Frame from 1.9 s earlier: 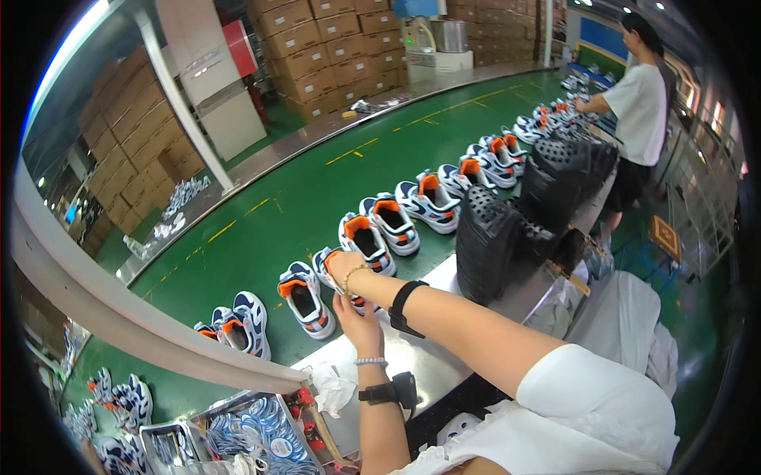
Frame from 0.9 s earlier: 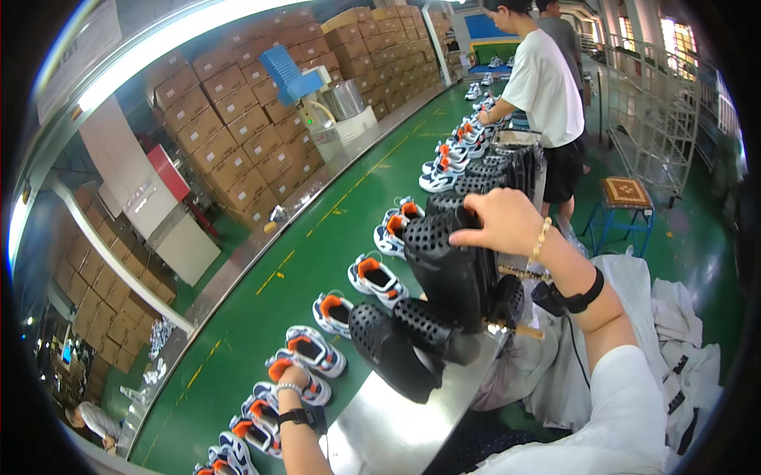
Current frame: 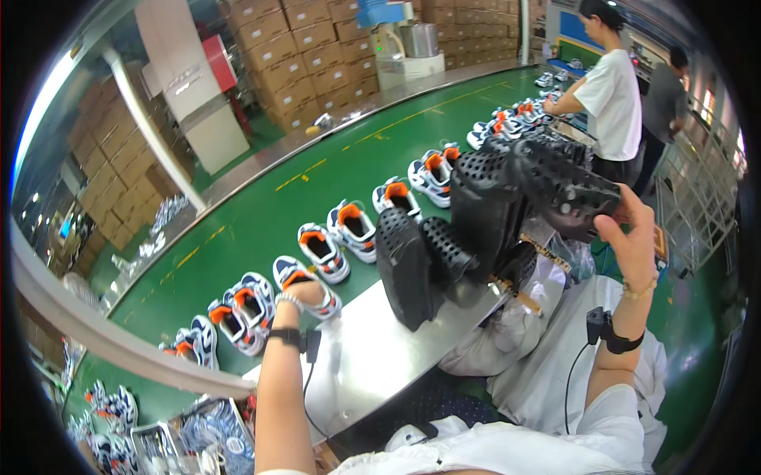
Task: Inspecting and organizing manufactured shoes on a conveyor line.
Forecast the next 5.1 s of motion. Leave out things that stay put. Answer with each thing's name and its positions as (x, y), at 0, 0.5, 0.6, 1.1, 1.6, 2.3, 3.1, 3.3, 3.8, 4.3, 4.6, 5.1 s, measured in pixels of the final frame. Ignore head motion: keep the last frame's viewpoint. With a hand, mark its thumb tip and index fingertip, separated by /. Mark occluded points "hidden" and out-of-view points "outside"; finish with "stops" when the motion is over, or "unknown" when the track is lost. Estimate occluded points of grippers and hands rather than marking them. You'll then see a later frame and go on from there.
white, navy and orange sneaker: (307, 287) (300, 283) (293, 284) (295, 286) (297, 290) (255, 305) stops
white, navy and orange sneaker: (323, 253) (323, 253) (323, 253) (323, 253) (323, 253) (309, 264) (297, 273) (305, 289) (308, 287) (302, 292) stops
black perforated plastic shoe insert: (564, 190) (358, 314) (339, 310) (299, 281) hidden hidden hidden hidden hidden hidden hidden hidden
black perforated plastic shoe insert: hidden hidden hidden hidden hidden hidden (517, 148) (538, 120) (560, 145) (298, 290) (299, 284) hidden
left hand: (313, 291)/(314, 286) (314, 279)/(315, 278) (310, 281)/(313, 277) (317, 311)/(297, 300) (319, 315)/(303, 301) (296, 263)/(300, 260) (299, 271)/(296, 276) (304, 284)/(301, 289) (313, 286)/(311, 292) (313, 319)/(295, 302) (324, 316)/(301, 304) (318, 315)/(301, 304)
right hand: (590, 220)/(599, 190) (412, 328)/(423, 284) (359, 315)/(385, 292) (299, 286)/(309, 280) (307, 293)/(308, 286) (449, 225)/(447, 212) (528, 162)/(539, 150) (552, 143)/(561, 124) (581, 203)/(585, 142) (308, 294)/(317, 282) (304, 292)/(307, 288) (294, 288)/(301, 285)

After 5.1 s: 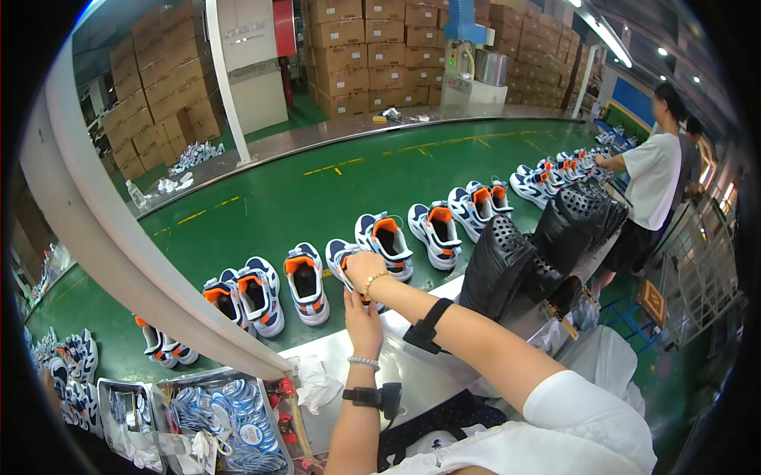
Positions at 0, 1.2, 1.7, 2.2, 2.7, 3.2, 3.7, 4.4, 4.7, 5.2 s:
white, navy and orange sneaker: (352, 271) (299, 283) stops
white, navy and orange sneaker: (385, 245) (355, 251) (355, 271) (357, 275) (355, 261) (351, 268) (349, 269) (324, 277) stops
white, navy and orange sneaker: (434, 235) (434, 235) (434, 235) (434, 235) (434, 235) (434, 235) (434, 235) (410, 249) (395, 249) (382, 259)
black perforated plastic shoe insert: hidden hidden (596, 199) (592, 182) (441, 283) (361, 266) hidden hidden hidden hidden
black perforated plastic shoe insert: hidden hidden hidden hidden hidden hidden hidden (610, 193) (592, 196) (582, 200)
left hand: (371, 304)/(356, 289) (355, 246)/(351, 244) (357, 267)/(352, 266) (366, 272)/(361, 273) (386, 279)/(370, 258) (381, 297)/(354, 280) (380, 300)/(362, 283) (414, 257)/(398, 245) (420, 261)/(389, 271) (417, 298)/(398, 292)
right hand: (348, 270)/(355, 269) (604, 220)/(602, 218) (587, 215)/(601, 214) (609, 217)/(617, 207) (459, 293)/(487, 275) (355, 272)/(374, 268) (360, 280)/(360, 273) (617, 205)/(624, 190) (605, 210)/(607, 200) (596, 206)/(600, 193)

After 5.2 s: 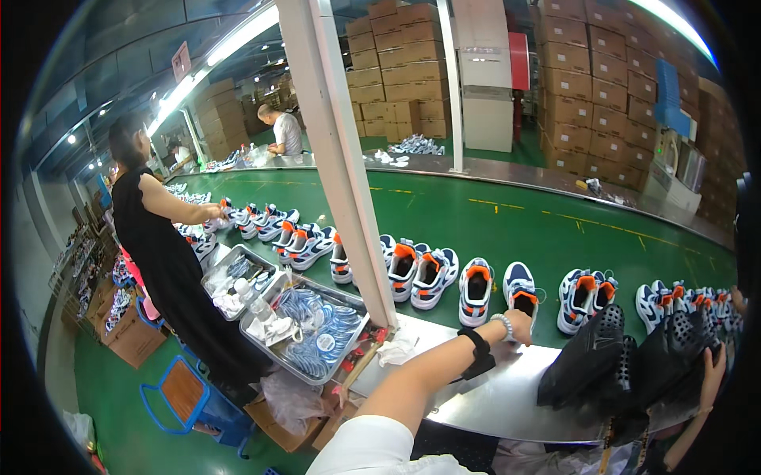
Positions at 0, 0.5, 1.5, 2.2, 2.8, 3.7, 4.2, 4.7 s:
white, navy and orange sneaker: (476, 291) (476, 291) (476, 291) (476, 291) (445, 272) (416, 271) stops
white, navy and orange sneaker: (520, 297) (519, 302) (510, 304) (497, 299) (475, 287) (447, 279) stops
white, navy and orange sneaker: (577, 299) (577, 299) (577, 299) (577, 299) (577, 299) (525, 293) (519, 303) (513, 303)
black perforated plastic shoe insert: (702, 342) (685, 340) hidden hidden hidden hidden hidden hidden
left hand: (525, 348)/(516, 334) (521, 338)/(518, 314) (506, 332)/(503, 315) (496, 325)/(493, 310) (479, 305)/(474, 284) (539, 297)/(538, 289) (536, 295)/(533, 288) (503, 312)/(502, 312)
right hand: (708, 354)/(718, 342) (685, 372)/(696, 354) (506, 301)/(512, 302) (502, 292)/(507, 294) (519, 404)/(518, 404) (511, 406)/(511, 405) (514, 400)/(512, 399) (514, 396)/(512, 397)

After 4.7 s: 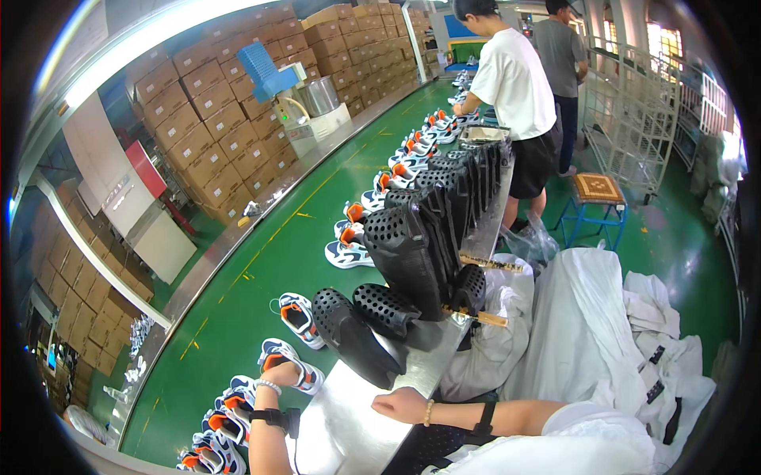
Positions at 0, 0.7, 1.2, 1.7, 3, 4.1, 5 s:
white, navy and orange sneaker: (290, 366) (289, 371) (282, 374) (286, 374) (277, 382) (251, 397) (251, 397)
white, navy and orange sneaker: (302, 319) (302, 319) (302, 319) (302, 319) (302, 319) (278, 348) (274, 356)
black perforated plastic shoe insert: hidden hidden hidden hidden hidden (436, 183) (483, 198)
left hand: (294, 380)/(296, 378) (290, 370)/(286, 369) (274, 377)/(246, 366) (263, 366)/(265, 372) (300, 401)/(287, 391) (271, 343)/(269, 338) (273, 355)/(270, 352)
right hand: (373, 408)/(375, 407) (375, 419)/(374, 417) (407, 210)/(432, 196) (408, 212)/(436, 193) (281, 384)/(285, 379) (436, 189)/(442, 173) (506, 225)/(511, 195)

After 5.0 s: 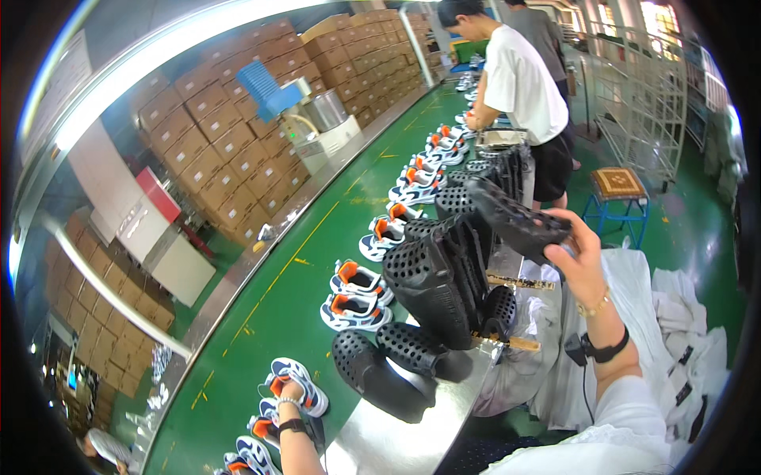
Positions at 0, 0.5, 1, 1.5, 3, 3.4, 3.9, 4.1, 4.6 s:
white, navy and orange sneaker: (271, 427) (271, 427) (271, 427) (271, 427) (268, 444) (256, 464) stops
white, navy and orange sneaker: (298, 386) (313, 401) (317, 397) (315, 399) (287, 421) (272, 444) stops
white, navy and orange sneaker: (354, 312) (354, 312) (354, 312) (354, 312) (354, 312) (354, 312) (326, 339) (321, 351) (312, 390)
white, navy and orange sneaker: (360, 283) (360, 283) (360, 283) (360, 283) (360, 283) (360, 283) (343, 309) (338, 316) (327, 371)
black perforated plastic shoe insert: (515, 221) (581, 253) (489, 306) (298, 410) hidden hidden hidden hidden hidden
left hand: (298, 383)/(294, 379) (328, 417)/(327, 415) (315, 399)/(316, 397) (334, 429)/(307, 422) (298, 446)/(278, 438) (317, 411)/(306, 400) (370, 323)/(355, 322) (350, 338)/(347, 336) (318, 377)/(314, 379)
right hand: (542, 250)/(544, 215) (601, 276)/(596, 270) (523, 354)/(519, 317) (304, 411)/(310, 397) (355, 445)/(363, 440) (413, 436)/(416, 433) (418, 441)/(422, 441) stops

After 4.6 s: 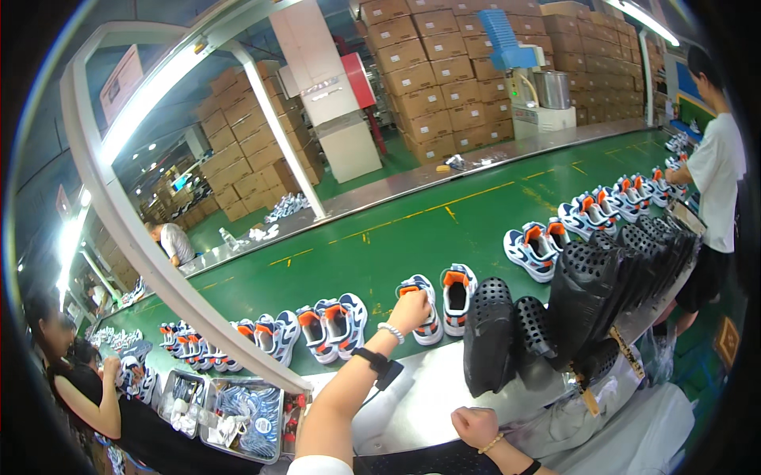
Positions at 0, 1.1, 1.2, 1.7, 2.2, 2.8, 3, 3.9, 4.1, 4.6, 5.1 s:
white, navy and orange sneaker: (420, 309) (416, 311) (417, 311) (404, 317) (401, 316) (394, 321) (392, 324) (379, 320) (379, 321) (375, 319) (370, 320)
black perforated plastic shoe insert: hidden hidden hidden hidden hidden (604, 241) (593, 182) (394, 311) hidden hidden hidden
left hand: (428, 303)/(423, 303) (429, 317)/(429, 315) (428, 318)/(429, 313) (415, 309)/(413, 307) (404, 322)/(400, 322) (405, 326)/(399, 306) (406, 341)/(385, 320) (399, 347)/(381, 332) (398, 350)/(383, 335) (395, 345)/(379, 328) (398, 336)/(388, 319)
right hand: (452, 415)/(456, 419) (460, 410)/(463, 414) (462, 411)/(465, 414) (449, 407)/(454, 410) (553, 350)/(557, 344) (608, 259)/(632, 254) (607, 218)/(635, 221) (395, 323)/(403, 318) (393, 321)/(397, 317) (374, 323)/(381, 321) (389, 382)/(403, 371)

